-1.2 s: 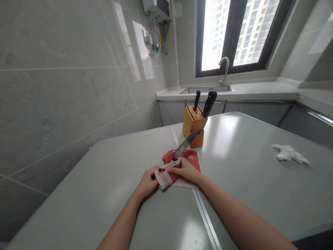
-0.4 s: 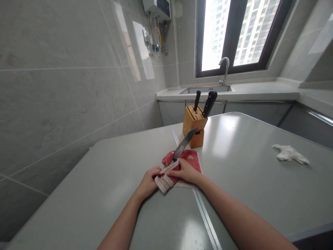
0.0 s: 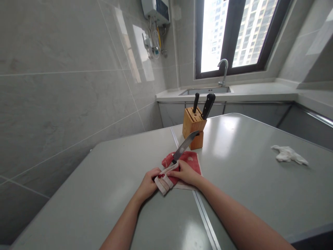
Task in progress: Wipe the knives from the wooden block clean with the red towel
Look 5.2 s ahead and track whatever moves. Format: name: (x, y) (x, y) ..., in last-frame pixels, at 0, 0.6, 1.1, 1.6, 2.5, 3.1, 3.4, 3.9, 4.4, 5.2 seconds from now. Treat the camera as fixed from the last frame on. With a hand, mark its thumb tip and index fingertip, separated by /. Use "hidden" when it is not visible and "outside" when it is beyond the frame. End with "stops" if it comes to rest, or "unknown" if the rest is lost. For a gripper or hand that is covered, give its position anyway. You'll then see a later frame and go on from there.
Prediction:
large knife with steel-capped black handle: (180, 151) (174, 155) (153, 130) (167, 112) (196, 92) hidden hidden hidden hidden (194, 113)
small black-handled knife: (196, 103) (196, 103) (196, 103) (196, 103) (196, 103) (196, 103) (196, 103) (196, 103) (194, 100) (153, 61)
left hand: (164, 179)/(163, 182) (154, 166)/(156, 174) (135, 144)/(137, 151) (146, 110)/(142, 125) (206, 71)/(187, 92) (220, 97)/(195, 108) (213, 105)/(192, 114) (207, 103)/(198, 100) (203, 100)/(200, 95) (157, 63)/(148, 35)
right hand: (168, 174)/(169, 168) (170, 166)/(167, 164) stops

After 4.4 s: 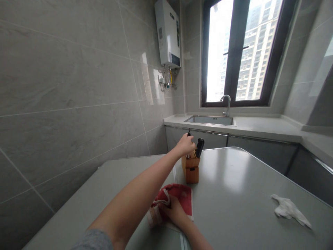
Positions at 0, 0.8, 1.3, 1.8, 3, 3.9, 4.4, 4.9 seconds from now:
small black-handled knife: (189, 139) (155, 119) (153, 177) (166, 189) (167, 189) (169, 191) (165, 187) (167, 186)
left hand: (195, 143)/(194, 137) (155, 126)/(152, 113) (140, 186)/(139, 177) (148, 193)/(149, 186) (157, 197)/(161, 198) (156, 197)/(161, 201) (152, 193)/(159, 193) (155, 196)/(160, 194)
right hand: (161, 204)/(161, 198) (160, 204)/(158, 199) (165, 194)/(164, 190) (169, 189)/(169, 187) (170, 188)/(169, 183) (164, 196)/(165, 192) (163, 199)/(163, 188) (165, 196)/(166, 188)

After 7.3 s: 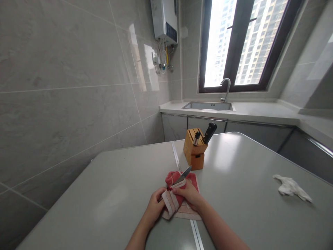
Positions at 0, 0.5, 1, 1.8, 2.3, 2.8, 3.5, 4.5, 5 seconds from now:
left hand: (170, 196)/(171, 194) (171, 196)/(174, 192) (172, 195)/(173, 194) (173, 196)/(176, 194) (168, 190)/(171, 187) (168, 193)/(171, 186) (170, 198)/(174, 187) (166, 192)/(167, 185) (164, 190)/(165, 186)
right hand: (173, 191)/(173, 181) (177, 188)/(175, 179) (176, 186)/(173, 179) (183, 180)/(179, 177) (182, 189)/(175, 178) (175, 185)/(173, 180) (175, 188)/(173, 183) (177, 182)/(174, 179) (177, 181)/(174, 177)

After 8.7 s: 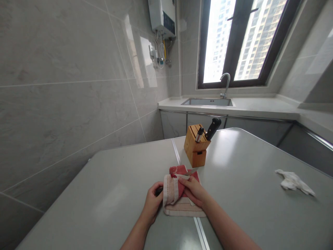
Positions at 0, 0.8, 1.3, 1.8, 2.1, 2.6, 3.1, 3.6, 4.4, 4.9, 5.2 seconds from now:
small black-handled knife: (177, 181) (177, 181) (177, 181) (177, 180) (177, 181) (174, 181) (170, 182) (168, 182) (164, 180) stops
left hand: (168, 189)/(169, 183) (168, 189)/(169, 184) (168, 189)/(169, 184) (167, 189)/(169, 184) (166, 188)/(168, 186) (164, 187)/(164, 186) (161, 186)/(161, 185) (158, 182)/(158, 184) (151, 180)/(154, 182) (148, 180)/(151, 186) (147, 179)/(151, 185)
right hand: (180, 179)/(176, 175) (180, 179)/(176, 175) (180, 179)/(176, 175) (180, 180)/(176, 176) (180, 180)/(176, 175) (180, 180)/(176, 174) (180, 179)/(176, 174) (181, 179)/(176, 173) (181, 178)/(177, 172) (182, 177)/(177, 171) (182, 175)/(179, 169)

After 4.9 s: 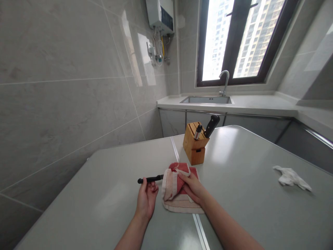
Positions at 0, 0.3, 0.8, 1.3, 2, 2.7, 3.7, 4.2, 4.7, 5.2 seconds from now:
small black-handled knife: (161, 177) (161, 176) (159, 177) (159, 177) (165, 177) (177, 177) (167, 179) (163, 178) (161, 179) (160, 179)
left hand: (147, 178)/(150, 184) (146, 178)/(150, 183) (146, 178)/(149, 184) (146, 178)/(149, 184) (153, 179)/(154, 180) (167, 186)/(167, 186) (155, 180)/(154, 185) (148, 178)/(149, 186) (147, 179)/(147, 185) (146, 179)/(146, 184)

